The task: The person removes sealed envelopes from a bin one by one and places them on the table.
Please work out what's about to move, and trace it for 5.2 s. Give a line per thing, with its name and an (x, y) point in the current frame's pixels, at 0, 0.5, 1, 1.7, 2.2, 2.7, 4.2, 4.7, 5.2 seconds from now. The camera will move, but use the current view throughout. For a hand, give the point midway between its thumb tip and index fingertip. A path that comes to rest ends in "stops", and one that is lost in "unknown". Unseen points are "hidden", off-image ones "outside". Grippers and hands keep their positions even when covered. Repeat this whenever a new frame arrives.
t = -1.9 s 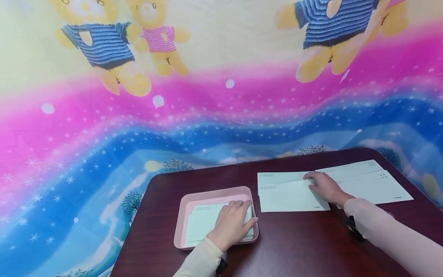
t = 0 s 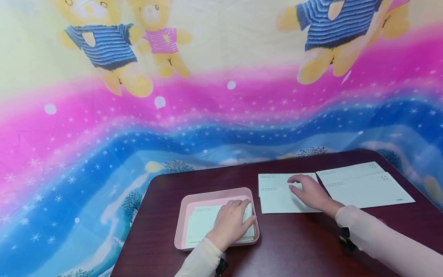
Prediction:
pale green envelope: (213, 219) (213, 219) (213, 219) (213, 219) (213, 219) (213, 219) (222, 217) stops
left hand: (255, 209) (248, 210) (241, 211) (230, 216) (225, 218) (221, 215) stops
right hand: (291, 184) (279, 192) (269, 198) (254, 205) (246, 208) (243, 208) (238, 209) (237, 203) (238, 202)

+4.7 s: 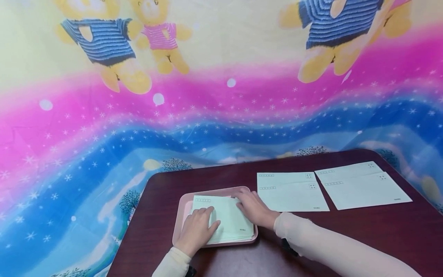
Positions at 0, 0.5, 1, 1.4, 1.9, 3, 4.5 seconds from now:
pale green envelope: (223, 216) (223, 216) (223, 207) (225, 199) (229, 194) (251, 195) (287, 203)
left hand: (218, 216) (218, 216) (217, 210) (217, 207) (219, 208) (225, 208) (243, 212)
right hand: (236, 202) (237, 201) (237, 195) (240, 189) (247, 185) (272, 185) (312, 194)

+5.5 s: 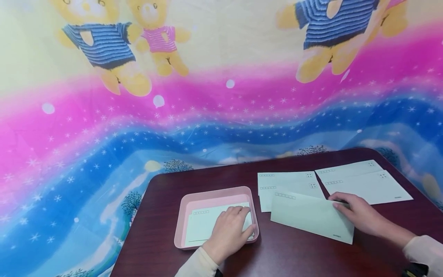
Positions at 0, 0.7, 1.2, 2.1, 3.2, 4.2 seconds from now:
pale green envelope: (312, 217) (322, 214) (330, 215) (351, 212) (371, 207) (375, 204)
left hand: (255, 218) (264, 221) (269, 222) (278, 223) (295, 230) (301, 234)
right hand: (332, 205) (342, 202) (350, 203) (366, 196) (384, 191) (388, 190)

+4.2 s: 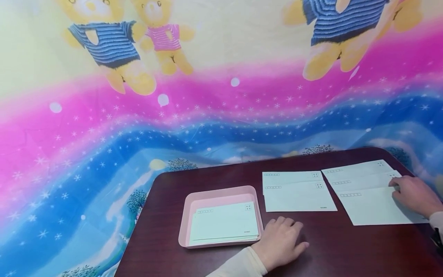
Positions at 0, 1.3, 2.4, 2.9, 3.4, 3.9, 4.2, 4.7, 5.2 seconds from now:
left hand: (307, 235) (300, 224) (282, 216) (271, 215) (261, 214) (252, 215) (247, 216) (238, 220) (233, 221)
right hand: (398, 191) (358, 186) (325, 197) (316, 203) (307, 207) (298, 209) (290, 210) (277, 212) (263, 212)

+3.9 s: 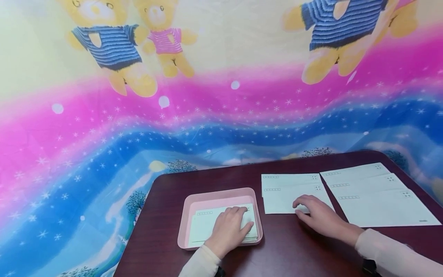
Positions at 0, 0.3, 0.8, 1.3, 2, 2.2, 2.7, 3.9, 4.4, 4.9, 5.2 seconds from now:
pale green envelope: (215, 222) (215, 222) (215, 222) (215, 222) (215, 222) (215, 222) (215, 222) (226, 220) (225, 219) (225, 211) (226, 208)
left hand: (251, 217) (246, 217) (238, 221) (232, 222) (225, 221) (224, 220) (224, 218) (222, 216) (220, 215) stops
right hand: (297, 211) (289, 211) (276, 213) (263, 214) (249, 218) (247, 217) (241, 215) (240, 209) (239, 205) (238, 197) (237, 196)

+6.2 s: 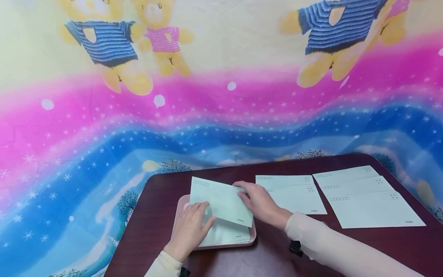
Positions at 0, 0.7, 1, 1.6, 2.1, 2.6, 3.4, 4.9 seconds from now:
pale green envelope: (221, 202) (228, 201) (235, 203) (244, 202) (254, 204) (264, 205) (280, 208) (304, 225)
left hand: (214, 212) (218, 213) (220, 214) (225, 215) (228, 216) (232, 218) (239, 220) (255, 224)
right hand: (237, 191) (245, 191) (251, 191) (261, 190) (274, 191) (285, 193) (301, 195) (320, 209)

